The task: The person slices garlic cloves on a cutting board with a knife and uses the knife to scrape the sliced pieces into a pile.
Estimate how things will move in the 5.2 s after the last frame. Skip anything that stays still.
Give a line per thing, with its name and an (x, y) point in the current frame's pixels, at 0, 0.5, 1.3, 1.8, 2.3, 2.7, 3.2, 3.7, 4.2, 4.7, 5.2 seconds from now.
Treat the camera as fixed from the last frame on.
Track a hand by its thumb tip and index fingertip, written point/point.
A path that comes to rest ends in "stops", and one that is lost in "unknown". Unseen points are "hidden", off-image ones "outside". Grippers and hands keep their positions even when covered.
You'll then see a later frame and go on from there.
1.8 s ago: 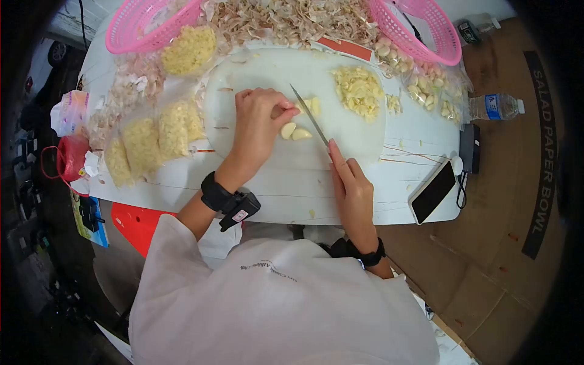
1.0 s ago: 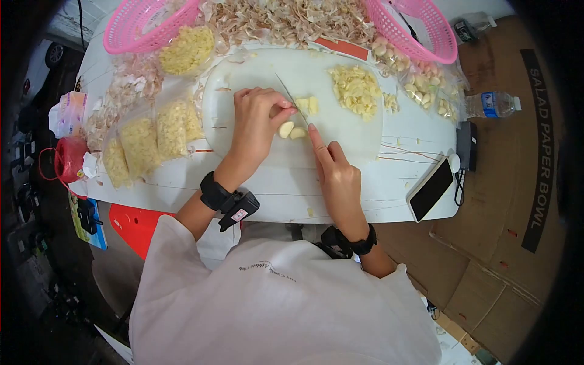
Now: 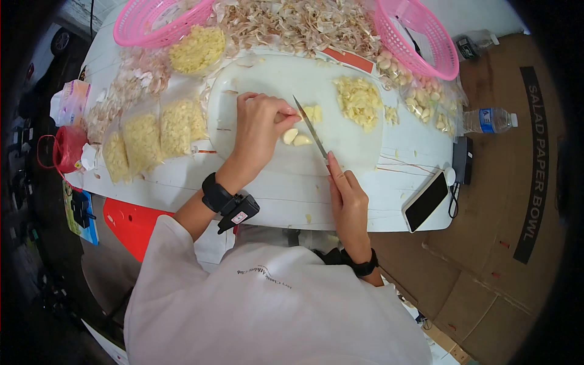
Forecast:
red-handled knife: (322, 149) (314, 138) (316, 144) (319, 143) (321, 148) (316, 144) (325, 146) (320, 144) (322, 142) (320, 144) (315, 141)
right hand: (329, 181)/(330, 151) (323, 174)/(320, 143) (326, 179)/(323, 149) (326, 172)/(326, 141) (327, 179)/(328, 148) (324, 175)/(325, 145) (329, 172)/(334, 145) (326, 174)/(328, 146) (327, 173)/(329, 143) (328, 177)/(329, 146) (325, 179)/(323, 145)

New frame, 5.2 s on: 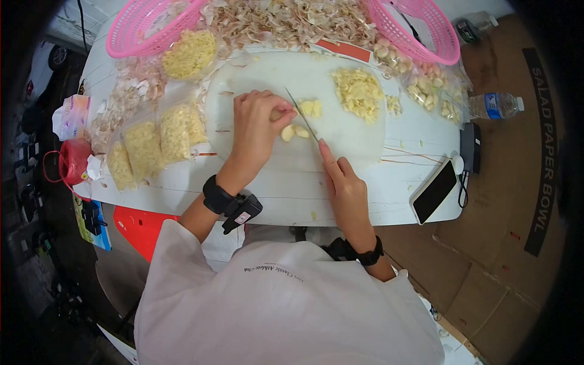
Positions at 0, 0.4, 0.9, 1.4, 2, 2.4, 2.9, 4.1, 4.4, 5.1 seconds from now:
red-handled knife: (315, 137) (320, 137) (319, 140) (318, 141) (315, 136) (329, 149) (332, 142) (345, 136) (324, 142) (315, 142)
peeled garlic clove: (302, 109) (302, 108) (301, 108) (301, 108) (302, 109) (302, 109) (303, 106) (297, 113) (296, 113) (277, 118)
left hand: (293, 114)/(286, 109) (293, 114)/(286, 110) (292, 114)/(286, 110) (293, 114)/(285, 111) (293, 115)/(286, 110) (293, 113)/(287, 110) (295, 114)/(291, 106) (291, 113)/(298, 99) (290, 121)/(284, 117) (285, 127)/(279, 120)
right hand: (328, 174)/(322, 140) (328, 169)/(327, 138) (328, 170)/(328, 140) (327, 172)/(327, 141) (327, 170)/(325, 137) (346, 181)/(342, 151) (340, 172)/(342, 140) (350, 165)/(355, 138) (335, 173)/(334, 144) (320, 175)/(325, 144)

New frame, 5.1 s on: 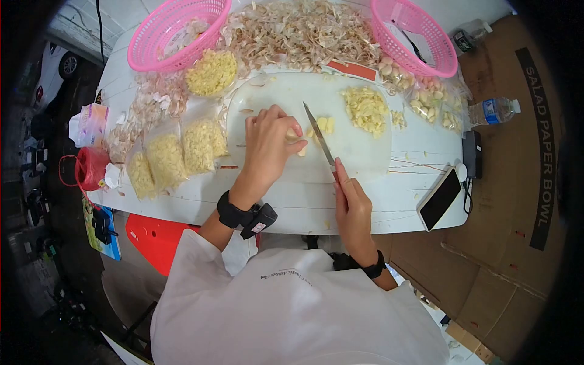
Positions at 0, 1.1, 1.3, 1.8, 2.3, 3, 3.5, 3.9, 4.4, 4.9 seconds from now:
left hand: (301, 142)/(296, 136) (303, 151)/(295, 131) (302, 143)/(295, 120) (279, 141)/(308, 110) unknown
right hand: (334, 185)/(338, 157) (328, 179)/(330, 151) (327, 179)/(328, 151) (328, 183)/(323, 155) (331, 181)/(329, 153) (328, 182)/(330, 152) (329, 180)/(331, 153) (327, 182)/(329, 152) (327, 183)/(327, 152) (328, 183)/(324, 153)

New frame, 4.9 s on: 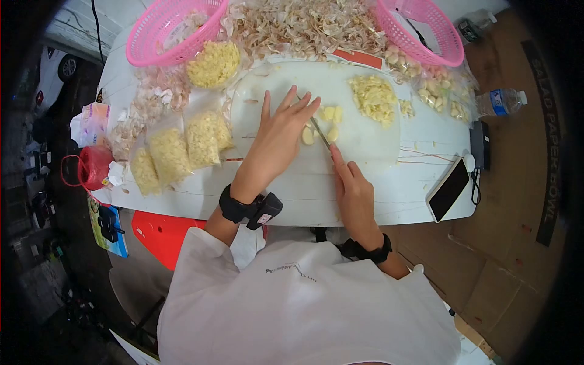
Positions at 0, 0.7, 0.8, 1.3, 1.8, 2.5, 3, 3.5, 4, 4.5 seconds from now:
red-handled knife: (327, 142) (353, 137) (362, 135) (369, 149) (391, 158) (387, 153) (385, 154) (381, 154) stops
left hand: (285, 128)/(318, 100) (332, 131)/(324, 123) (328, 126)/(321, 118) (320, 116)/(321, 102) (316, 106)/(319, 87) (312, 103)/(316, 85) (310, 101)/(313, 83) (310, 103)/(312, 83) (311, 106)/(318, 94) (308, 111)/(320, 101)
right hand: (336, 174)/(332, 143) (358, 161)/(361, 135) (365, 160)/(372, 134) (371, 185)/(375, 156) (390, 188)/(399, 161) (393, 182)/(396, 156) (393, 180)/(394, 157) (387, 177)/(389, 156) stops

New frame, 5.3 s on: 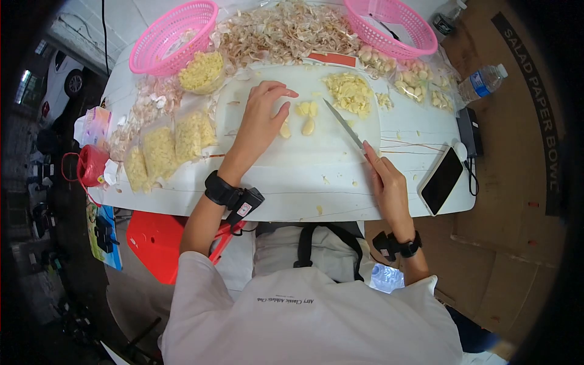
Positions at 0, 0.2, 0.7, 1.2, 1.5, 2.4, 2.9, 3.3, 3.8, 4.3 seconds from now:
red-handled knife: (357, 140) (356, 140) (355, 140) (363, 138) (368, 141) (344, 123) (332, 122) (331, 124) (337, 120) (334, 120)
left hand: (286, 106)/(293, 97) (286, 106)/(293, 97) (287, 107)/(293, 97) (286, 106)/(293, 97) (285, 106)/(292, 95) (283, 105)/(293, 98) (275, 116)/(303, 86) (282, 119)/(308, 92) (289, 115)/(313, 85) (286, 117)/(310, 89)

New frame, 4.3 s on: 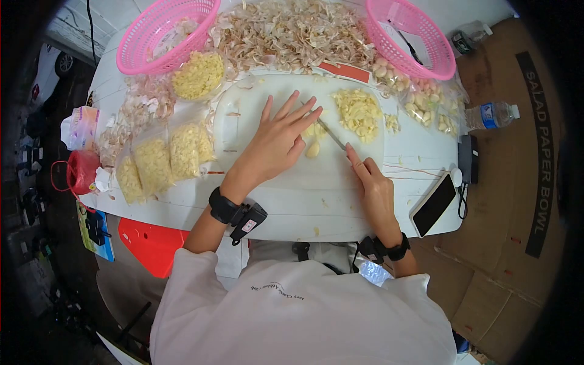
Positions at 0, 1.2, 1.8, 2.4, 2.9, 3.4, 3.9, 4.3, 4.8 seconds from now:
red-handled knife: (340, 144) (335, 148) (341, 146) (338, 143) (341, 143) (332, 143) (338, 143) (338, 141) (353, 137)
left hand: (291, 138)/(320, 110) (289, 141)/(313, 117) (295, 144)/(320, 111) (293, 145)/(315, 114) (295, 142)/(318, 110) (289, 144)/(307, 117) (292, 137)/(313, 106) (277, 130)/(290, 126) (290, 129)/(293, 126)
right hand: (358, 175)/(349, 143) (357, 179)/(342, 148) (359, 177)/(347, 146) (362, 174)/(347, 144) (362, 174)/(349, 143) (359, 173)/(342, 145) (360, 171)/(346, 142) (362, 171)/(348, 143) (373, 166)/(360, 137)

